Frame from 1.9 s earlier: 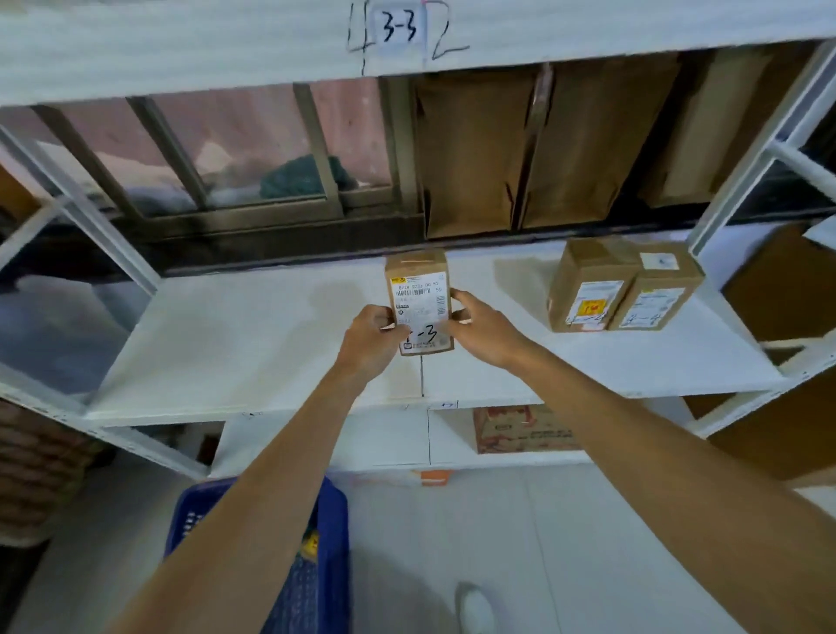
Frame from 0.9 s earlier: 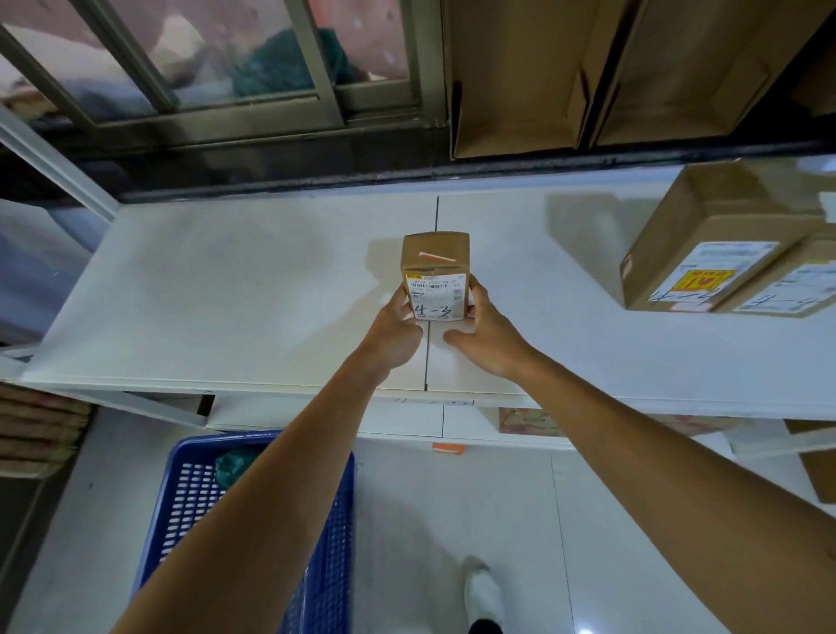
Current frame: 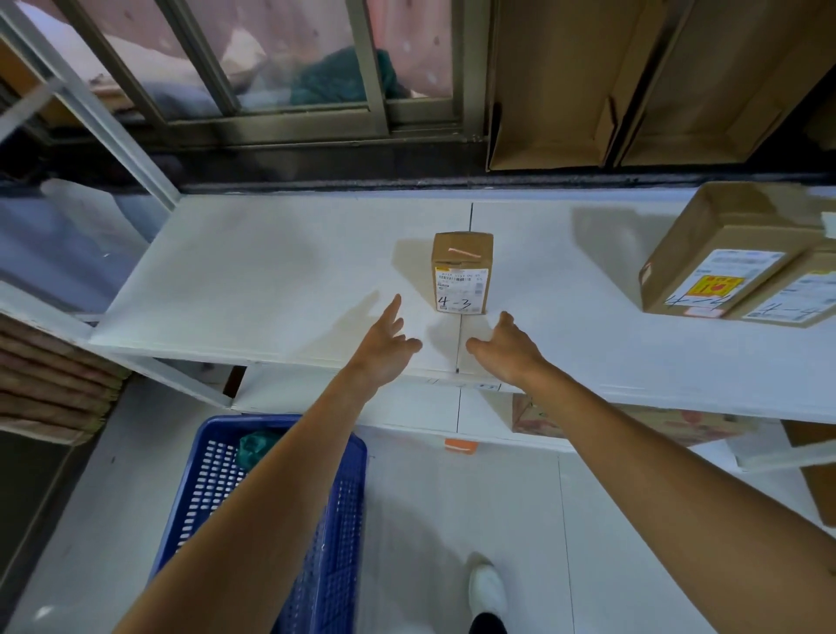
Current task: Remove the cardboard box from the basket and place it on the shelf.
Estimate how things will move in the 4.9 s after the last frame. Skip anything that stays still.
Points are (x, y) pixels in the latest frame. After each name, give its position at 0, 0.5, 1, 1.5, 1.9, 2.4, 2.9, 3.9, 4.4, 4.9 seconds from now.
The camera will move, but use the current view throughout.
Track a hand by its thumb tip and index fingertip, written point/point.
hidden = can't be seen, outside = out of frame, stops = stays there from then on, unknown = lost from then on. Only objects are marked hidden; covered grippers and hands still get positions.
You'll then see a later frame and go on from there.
small cardboard box marked 4-2: hidden (248, 616) (248, 616) (248, 616) (248, 616) (245, 618) (237, 606) outside outside hidden
left hand: (419, 345)/(399, 298) (207, 544)/(210, 494) outside outside outside (238, 632)/outside outside outside outside unknown
right hand: (467, 341)/(494, 322) (296, 500)/(307, 516) outside (201, 622)/(210, 602) (244, 609)/(244, 589) (241, 606)/(245, 592) (240, 583)/(238, 580) outside outside unknown

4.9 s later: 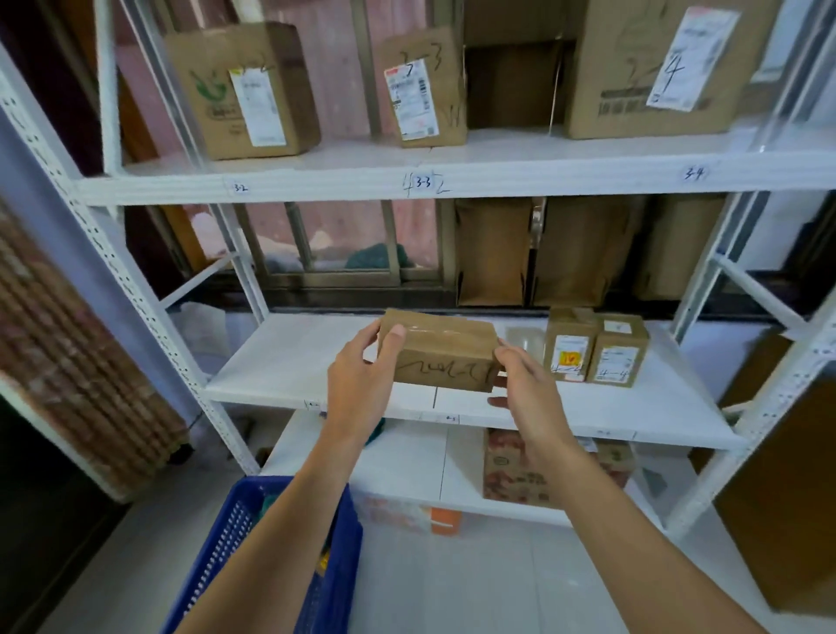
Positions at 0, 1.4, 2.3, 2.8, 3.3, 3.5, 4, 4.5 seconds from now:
small cardboard box marked 4-2: (439, 350) (403, 296) (272, 304) (301, 326) (311, 341) (309, 340) stops
left hand: (397, 325)/(388, 315) (389, 315)/(373, 299) (268, 308)/(269, 304) (292, 345)/(298, 333) (301, 364)/(307, 348) (299, 365)/(307, 347) (290, 365)/(288, 347) (258, 385)/(261, 370)
right hand: (503, 345)/(488, 339) (458, 299)/(452, 284) (305, 315)/(300, 297) (309, 339)/(315, 325) (320, 363)/(323, 343) (321, 364)/(323, 344) (313, 361)/(325, 355) (301, 373)/(323, 365)

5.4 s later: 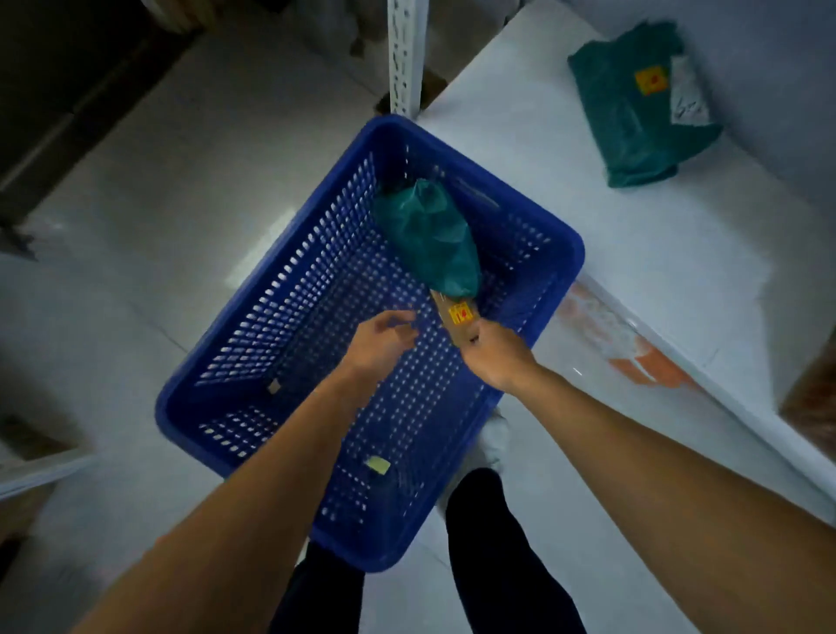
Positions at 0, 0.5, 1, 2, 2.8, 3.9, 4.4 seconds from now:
small cardboard box with yellow fragile stickers: (457, 316) (455, 312) (440, 322) (674, 396) hidden hidden hidden
left hand: (412, 331)/(415, 325) (424, 328)/(424, 315) (427, 338)/(434, 331) (581, 457)/(614, 348) unknown
right hand: (462, 342)/(469, 344) (448, 329)/(473, 310) (441, 317)/(453, 316) (770, 533)/(781, 379) unknown

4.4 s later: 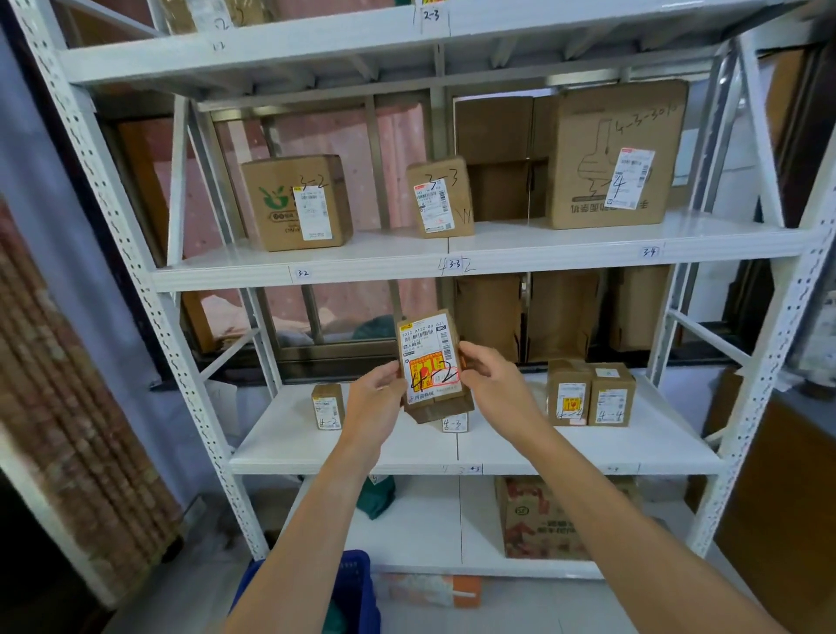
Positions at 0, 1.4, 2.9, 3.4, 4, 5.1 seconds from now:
small cardboard box with yellow fragile stickers: (434, 366) (351, 399) (354, 408) stops
green plastic package marked 3-4: (334, 620) (334, 620) (334, 620) (334, 620) (334, 620) (301, 626)
left hand: (408, 375)/(411, 359) (334, 409)/(342, 398) (318, 432)/(318, 417) (310, 440)/(304, 426) (269, 561)/(270, 557) outside
right hand: (464, 367)/(451, 344) (354, 421)/(363, 389) (347, 424)/(362, 408) (365, 423)/(377, 414) (322, 538)/(323, 542) (295, 591)/(296, 596)

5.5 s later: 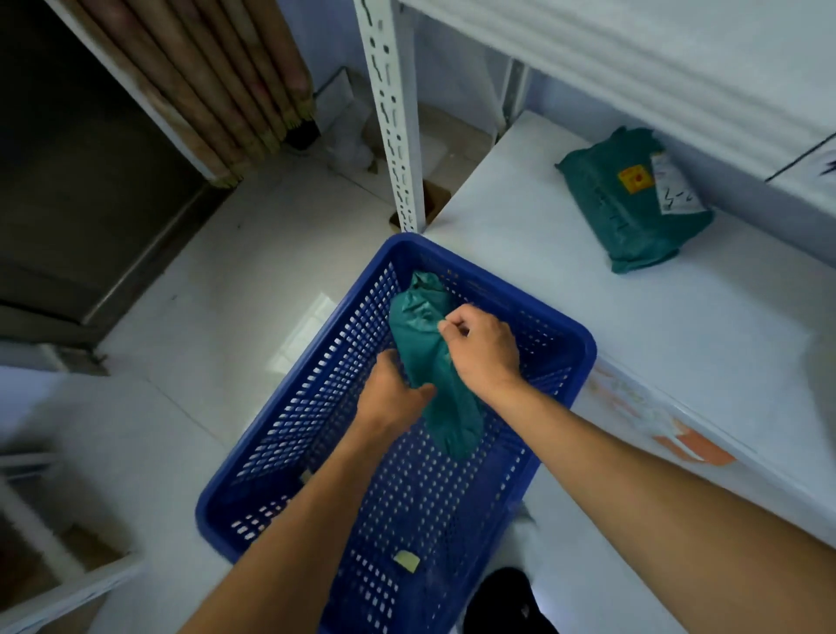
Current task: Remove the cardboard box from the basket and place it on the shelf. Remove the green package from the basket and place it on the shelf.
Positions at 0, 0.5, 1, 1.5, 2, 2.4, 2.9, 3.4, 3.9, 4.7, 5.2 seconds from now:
green plastic package marked 3-4: (436, 363) (472, 595) hidden hidden hidden hidden hidden hidden hidden hidden hidden
left hand: (438, 384)/(401, 357) (563, 606)/(396, 465) unknown
right hand: (441, 319)/(444, 331) (473, 464)/(478, 493) unknown

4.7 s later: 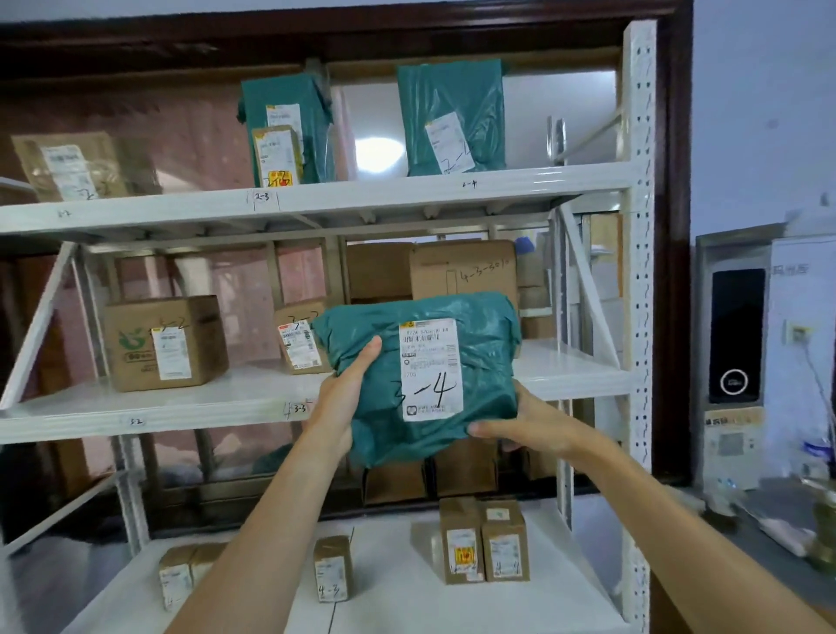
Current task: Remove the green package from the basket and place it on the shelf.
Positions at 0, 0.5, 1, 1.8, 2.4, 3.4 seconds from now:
green plastic package marked 3-4: (421, 376) (446, 338) (453, 306) (472, 342) (467, 339) (465, 336)
left hand: (387, 342)/(385, 354) (425, 323)/(431, 337) (447, 336)/(423, 317) (429, 378)/(435, 370) (446, 349)/(441, 357) (443, 348)/(440, 351)
right hand: (467, 429)/(478, 380) (495, 350)/(507, 336) (497, 328)/(509, 326) (504, 352)/(513, 358) (498, 358)/(511, 353) (496, 347)/(507, 352)

